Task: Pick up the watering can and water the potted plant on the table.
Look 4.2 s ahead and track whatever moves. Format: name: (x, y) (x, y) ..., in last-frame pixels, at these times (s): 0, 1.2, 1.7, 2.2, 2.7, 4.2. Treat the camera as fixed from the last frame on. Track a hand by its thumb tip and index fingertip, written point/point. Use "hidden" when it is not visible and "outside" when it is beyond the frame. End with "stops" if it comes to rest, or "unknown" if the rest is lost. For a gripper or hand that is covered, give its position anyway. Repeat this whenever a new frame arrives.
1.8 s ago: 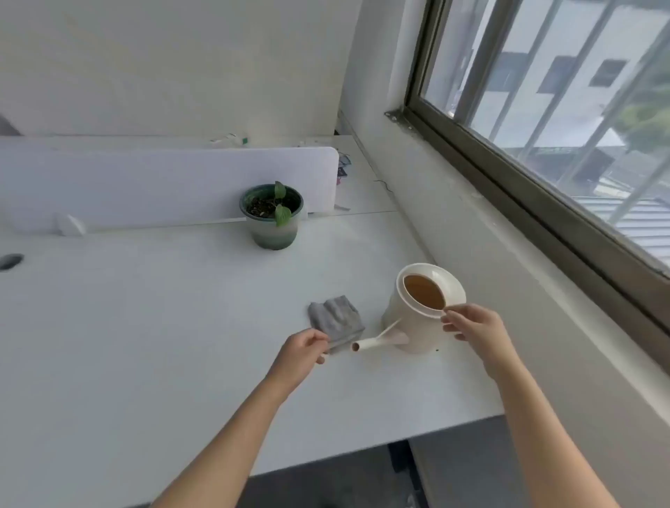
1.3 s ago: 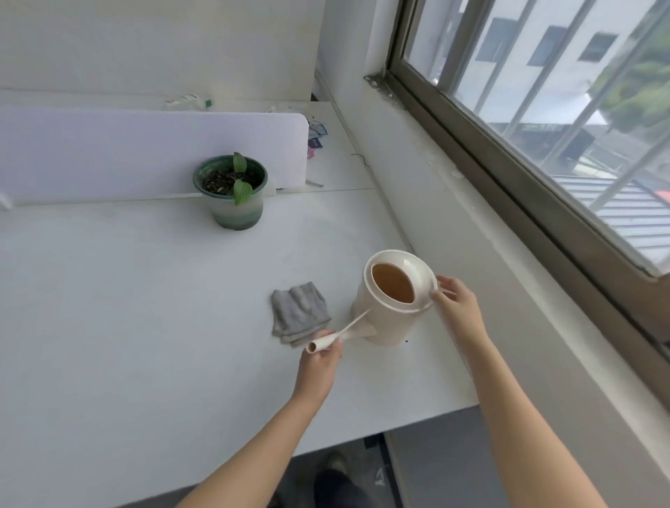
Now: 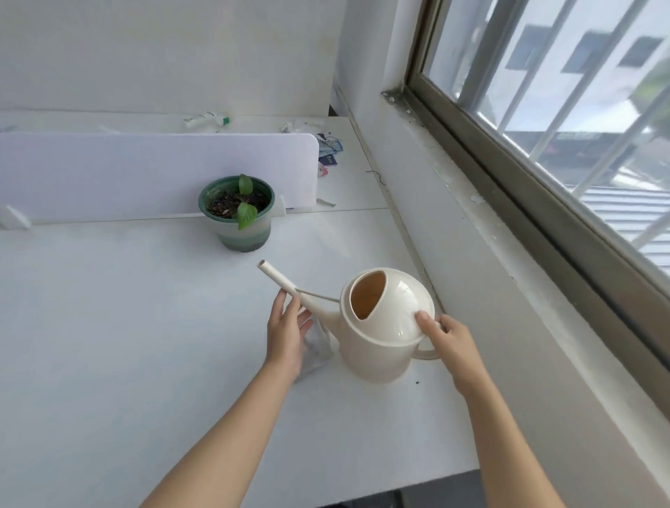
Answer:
cream watering can: (381, 323) (270, 283) (284, 261) (291, 264) (318, 250) (289, 314)
left hand: (297, 293)/(295, 280) (202, 244)/(210, 236) (223, 221)/(240, 223) (233, 224)/(250, 227) (261, 208)/(274, 217) (202, 263)/(216, 261)
right hand: (410, 310)/(435, 337) (287, 273)/(281, 286) (295, 239)/(296, 256) (297, 237)/(300, 255) (321, 221)/(325, 244) (301, 300)/(306, 324)

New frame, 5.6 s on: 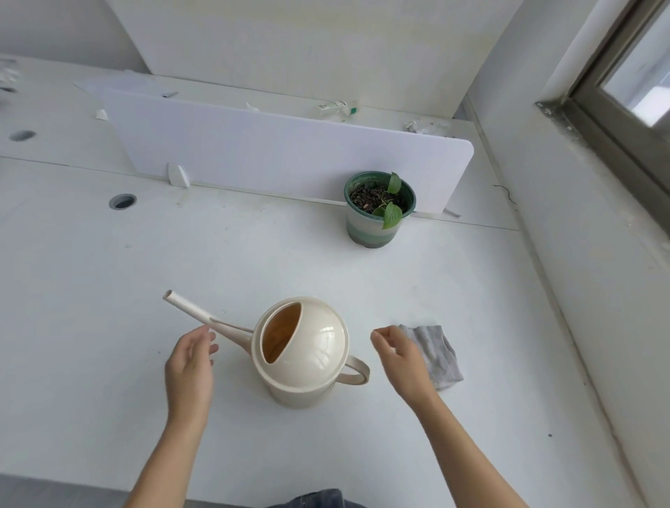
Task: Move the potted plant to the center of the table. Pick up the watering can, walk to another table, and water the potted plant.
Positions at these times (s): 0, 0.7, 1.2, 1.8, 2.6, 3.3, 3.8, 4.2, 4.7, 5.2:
cream watering can: (300, 351) (300, 351) (300, 351) (300, 351) (300, 351) (300, 351) (306, 347) (306, 350) (284, 393) outside
left hand: (204, 334)/(214, 322) (340, 195)/(346, 187) (351, 192)/(340, 186) (350, 199)/(339, 194) (346, 207)/(339, 206) (180, 354)/(202, 347) (218, 321)/(201, 302) (210, 312)/(209, 294) (104, 445)/(98, 410) unknown
right hand: (372, 333)/(368, 340) (430, 226)/(423, 226) (409, 207)/(414, 197) (421, 203)/(424, 204) (419, 230)/(419, 231) (370, 351)/(365, 340) (317, 385)/(328, 354) (319, 394)/(340, 392) (335, 471)/(334, 417) outside

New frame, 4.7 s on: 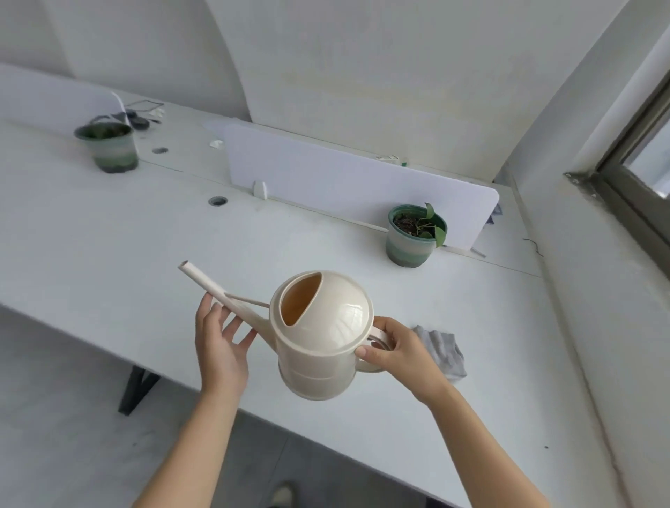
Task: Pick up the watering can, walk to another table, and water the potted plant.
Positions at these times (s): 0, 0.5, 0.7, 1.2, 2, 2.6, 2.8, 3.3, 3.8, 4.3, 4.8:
cream watering can: (319, 332) (156, 435) (26, 492) outside outside outside outside outside (38, 178) (78, 180) (74, 179)
left hand: (217, 302)/(215, 286) outside outside outside outside outside outside outside outside/(2, 117) (47, 133)/(62, 136) (56, 132)/(54, 134)
right hand: (354, 350)/(358, 326) (198, 462)/(193, 422) outside/(51, 476) outside outside outside outside outside outside (6, 126)/outside (1, 119)/outside

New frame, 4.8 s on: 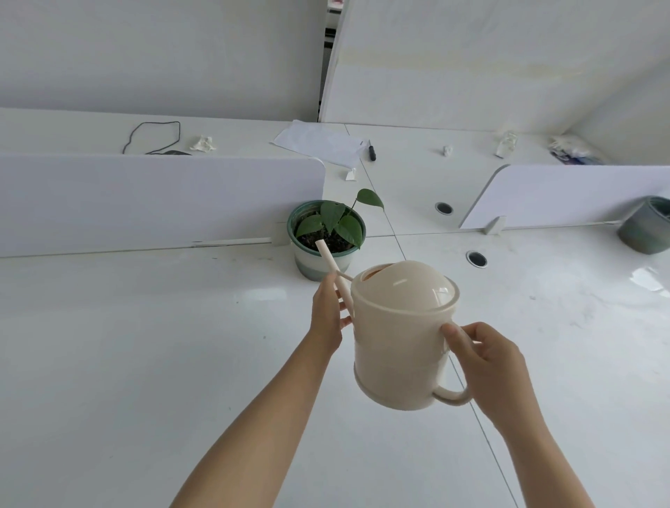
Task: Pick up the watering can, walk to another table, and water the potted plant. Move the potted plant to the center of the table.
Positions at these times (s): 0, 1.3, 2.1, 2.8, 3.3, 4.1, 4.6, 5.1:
cream watering can: (403, 333) (391, 292) (450, 359) (414, 396) (338, 411) (301, 430) (295, 442) (295, 442)
left hand: (337, 275)/(351, 281) (333, 255)/(334, 256) (390, 281)/(406, 295) (335, 348)/(336, 338) (246, 412)/(244, 398) (196, 463)/(183, 442) (219, 352)/(215, 336) (290, 229)/(288, 228)
right hand: (446, 324)/(450, 351) (422, 270)/(430, 294) (500, 366)/(500, 382) (480, 434)/(473, 441) (407, 436)/(397, 430) (363, 443)/(354, 442) (390, 338)/(382, 330) (379, 257)/(373, 245)

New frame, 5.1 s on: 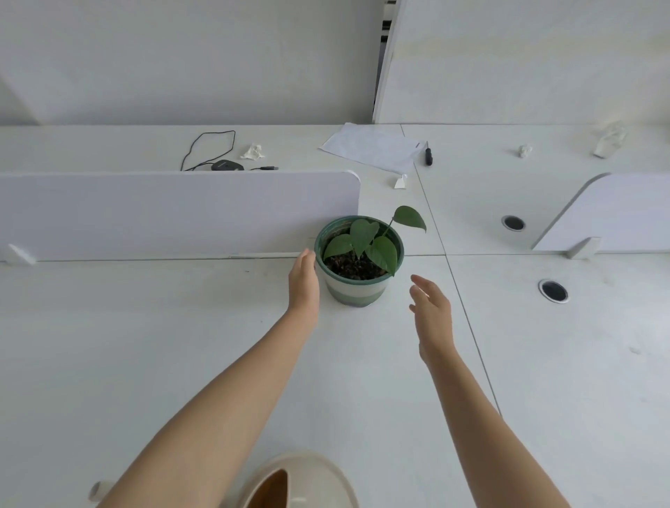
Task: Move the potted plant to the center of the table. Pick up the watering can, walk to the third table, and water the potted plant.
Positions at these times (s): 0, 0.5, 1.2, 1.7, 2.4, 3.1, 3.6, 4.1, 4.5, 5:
cream watering can: (298, 485) (298, 485) (298, 485) (298, 485) (317, 476) (327, 503) outside outside hidden hidden
left hand: (312, 252)/(314, 248) (322, 248)/(310, 240) (325, 253)/(310, 246) (201, 352)/(211, 326) outside/(156, 490) outside/(152, 470) outside unknown
right hand: (414, 290)/(410, 273) (404, 253)/(405, 243) (396, 252)/(378, 250) (423, 367)/(417, 350) outside outside outside unknown

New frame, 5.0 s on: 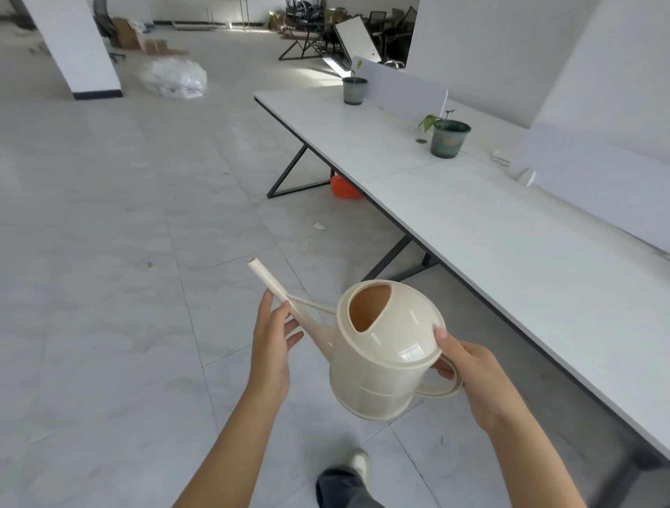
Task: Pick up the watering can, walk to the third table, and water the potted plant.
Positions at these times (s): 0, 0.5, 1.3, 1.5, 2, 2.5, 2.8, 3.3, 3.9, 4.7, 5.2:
cream watering can: (384, 348) (368, 259) (327, 182) (328, 180) (360, 167) (400, 156) (418, 155) (432, 150) (436, 147) (448, 153) (455, 154)
left hand: (289, 297)/(277, 279) (300, 209)/(288, 201) (276, 135)/(274, 129) (283, 132)/(281, 128) (326, 120)/(327, 113) (378, 112)/(381, 108) (405, 111)/(411, 108) (426, 114)/(433, 118) (431, 111)/(434, 111) (446, 116)/(447, 118) (453, 120)/(452, 121)
right hand: (433, 329)/(412, 349) (401, 224)/(387, 243) (328, 139)/(329, 159) (330, 134)/(324, 153) (373, 137)/(365, 143) (409, 123)/(397, 124) (420, 112)/(412, 123) (416, 93)/(416, 104) (428, 101)/(425, 100) (443, 101)/(442, 101) (449, 103)/(448, 108)

